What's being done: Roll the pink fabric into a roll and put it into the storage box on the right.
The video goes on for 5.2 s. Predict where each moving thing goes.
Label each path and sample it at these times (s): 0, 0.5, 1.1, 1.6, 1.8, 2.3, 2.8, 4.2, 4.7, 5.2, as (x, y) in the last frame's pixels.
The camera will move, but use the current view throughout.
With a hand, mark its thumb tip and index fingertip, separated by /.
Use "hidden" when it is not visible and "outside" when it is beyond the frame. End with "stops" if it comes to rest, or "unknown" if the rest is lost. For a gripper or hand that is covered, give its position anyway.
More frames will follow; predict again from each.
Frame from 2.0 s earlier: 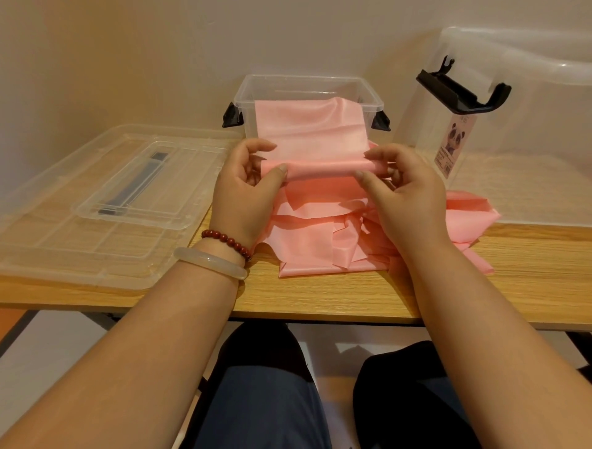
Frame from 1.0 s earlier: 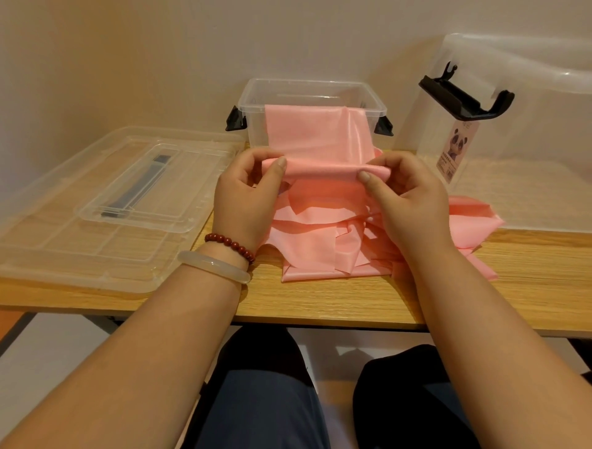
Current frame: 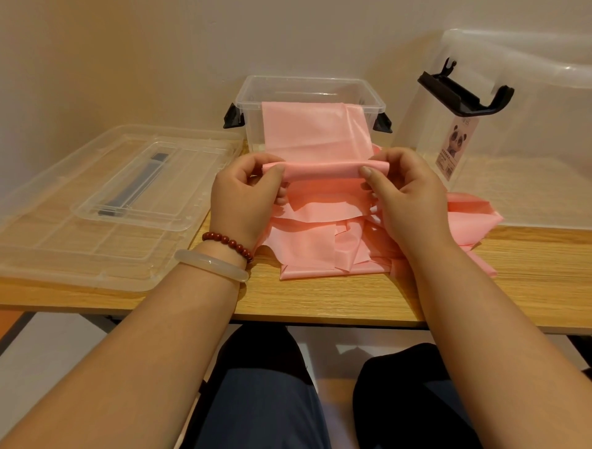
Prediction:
left hand: (276, 169)/(284, 163) (272, 162)/(277, 162) (280, 160)/(281, 157) (278, 160)/(280, 155) (276, 159)/(278, 153) (276, 157)/(278, 151) (275, 157)/(279, 150) (286, 173)/(289, 156) (282, 162)/(283, 148) (280, 165)/(280, 153)
right hand: (366, 164)/(369, 156) (364, 170)/(364, 150) (368, 163)/(372, 152) (374, 119)/(372, 119) (364, 109)/(363, 102) (363, 100)/(356, 98) (379, 94)/(372, 101) (364, 161)/(363, 153) (363, 166)/(365, 146) (365, 161)/(368, 149)

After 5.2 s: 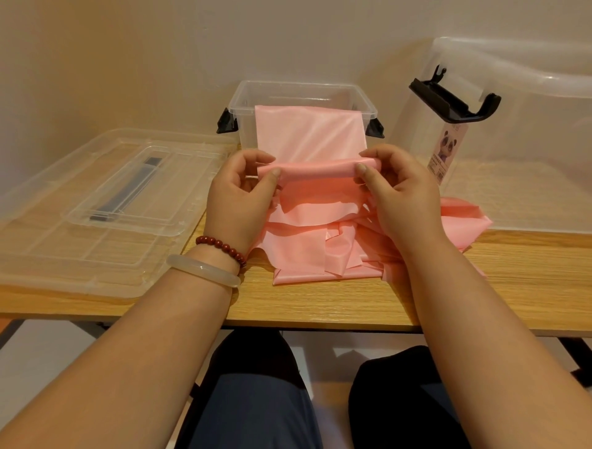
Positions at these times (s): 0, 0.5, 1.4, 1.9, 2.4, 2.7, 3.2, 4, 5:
pink fabric strip: (317, 167) (320, 158) (318, 172) (316, 188) (314, 182) (315, 180) (308, 173) (314, 166) (319, 164)
left hand: (273, 170)/(274, 159) (277, 164)/(272, 148) (277, 164)/(276, 165) (273, 184)/(273, 175) (273, 144)/(283, 143) (268, 129)/(272, 135) (279, 123)/(278, 116) (288, 105)/(282, 72) (312, 117)/(316, 133)
right hand: (358, 167)/(360, 155) (364, 156)/(368, 137) (360, 161)/(362, 158) (354, 179)/(354, 179) (347, 166)/(354, 163) (349, 112)/(352, 111) (343, 123)/(346, 106) (362, 127)/(350, 109) (355, 115)/(355, 129)

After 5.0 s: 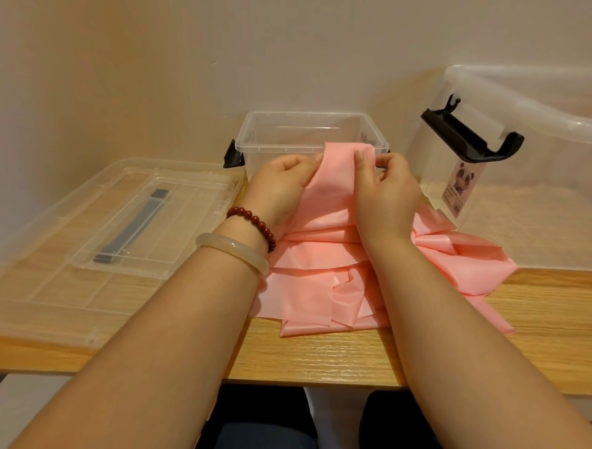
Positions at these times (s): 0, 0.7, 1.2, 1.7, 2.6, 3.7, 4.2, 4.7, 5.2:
pink fabric strip: (328, 204) (322, 193) (319, 196) (318, 196) (325, 205) (323, 221) stops
left hand: (320, 157)/(325, 175) (284, 134)/(300, 138) (282, 162)/(290, 163) (284, 153)/(287, 126) (302, 167)/(307, 162) (324, 237)/(323, 234) (315, 231)/(315, 222) (312, 232)/(310, 226) (309, 225)/(311, 209)
right hand: (365, 153)/(365, 166) (380, 169)/(371, 144) (378, 164)/(355, 171) (365, 173)/(351, 144) (373, 160)/(369, 154) (329, 235)/(328, 232) (336, 224)/(332, 218) (341, 223)/(342, 214) (343, 219)/(340, 208)

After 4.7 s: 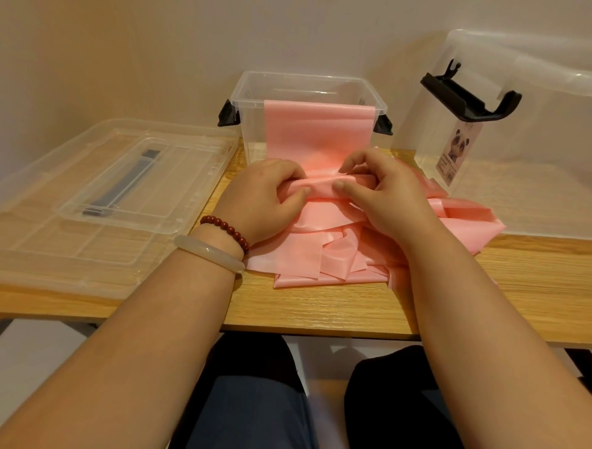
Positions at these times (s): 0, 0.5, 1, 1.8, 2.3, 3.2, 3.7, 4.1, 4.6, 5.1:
pink fabric strip: (320, 181) (322, 178) (320, 170) (322, 168) (322, 172) (322, 170) stops
left hand: (308, 189)/(306, 184) (305, 182)/(307, 167) (300, 172)/(302, 160) (305, 180)/(303, 159) (309, 176)/(306, 174) (309, 178)/(307, 170) (315, 183)/(313, 161) (304, 173)/(305, 167) (307, 177)/(303, 169) (308, 178)/(305, 160)
right hand: (336, 181)/(338, 171) (339, 177)/(337, 165) (337, 179)/(338, 161) (343, 171)/(340, 162) (337, 175)/(336, 169) (338, 172)/(337, 164) (337, 174)/(336, 167) (333, 180)/(338, 154) (338, 169)/(341, 163) (339, 173)/(342, 165)

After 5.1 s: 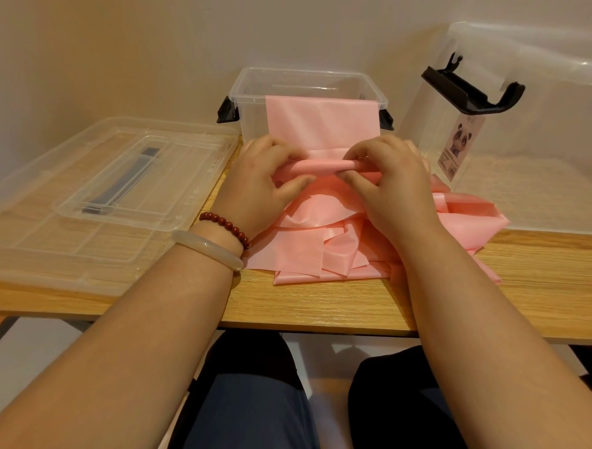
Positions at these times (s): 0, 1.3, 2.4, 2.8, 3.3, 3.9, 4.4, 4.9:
pink fabric strip: (326, 164) (329, 151) (334, 152) (334, 158) (330, 163) (338, 159) (337, 166) (334, 162)
left hand: (308, 174)/(305, 155) (301, 152)/(291, 151) (295, 144)/(294, 142) (298, 141)/(292, 146) (284, 138)/(282, 138) (286, 108)/(278, 79) (297, 97)/(288, 71) (274, 97)/(275, 51)
right hand: (340, 168)/(342, 160) (356, 149)/(368, 137) (372, 133)/(374, 141) (369, 132)/(374, 154) (361, 142)/(373, 167) (389, 138)/(408, 166) (379, 143)/(394, 170) (382, 141)/(395, 168)

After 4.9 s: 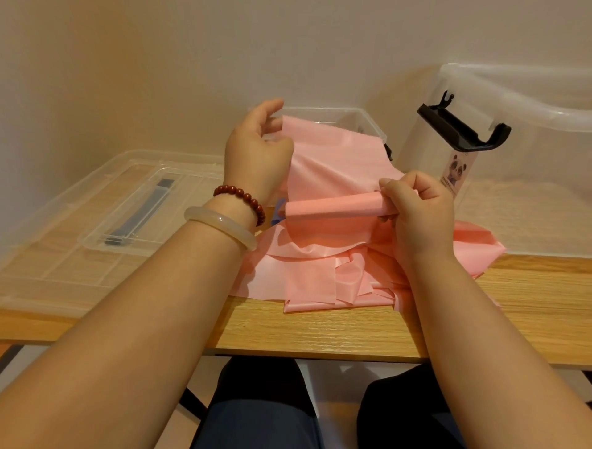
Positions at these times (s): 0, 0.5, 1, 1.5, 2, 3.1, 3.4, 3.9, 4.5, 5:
pink fabric strip: (338, 196) (334, 197) (325, 191) (325, 190) (323, 192) (320, 190) (322, 189) (323, 186) stops
left hand: (281, 139)/(282, 99) (306, 177)/(309, 184) (301, 199)/(299, 191) (300, 195)/(297, 184) (287, 188)/(289, 186) (290, 186)/(290, 184) (292, 199)/(295, 178) (294, 192)/(289, 172) (288, 181)/(291, 173) (287, 181)/(286, 178)
right hand: (381, 178)/(393, 203) (376, 178)/(386, 203) (364, 178)/(366, 175) (367, 188)/(365, 187) (357, 194)/(359, 172) (353, 194)/(357, 171) (357, 184)/(361, 182) (358, 186)/(361, 177) (354, 187)/(357, 176) (359, 181)/(364, 168)

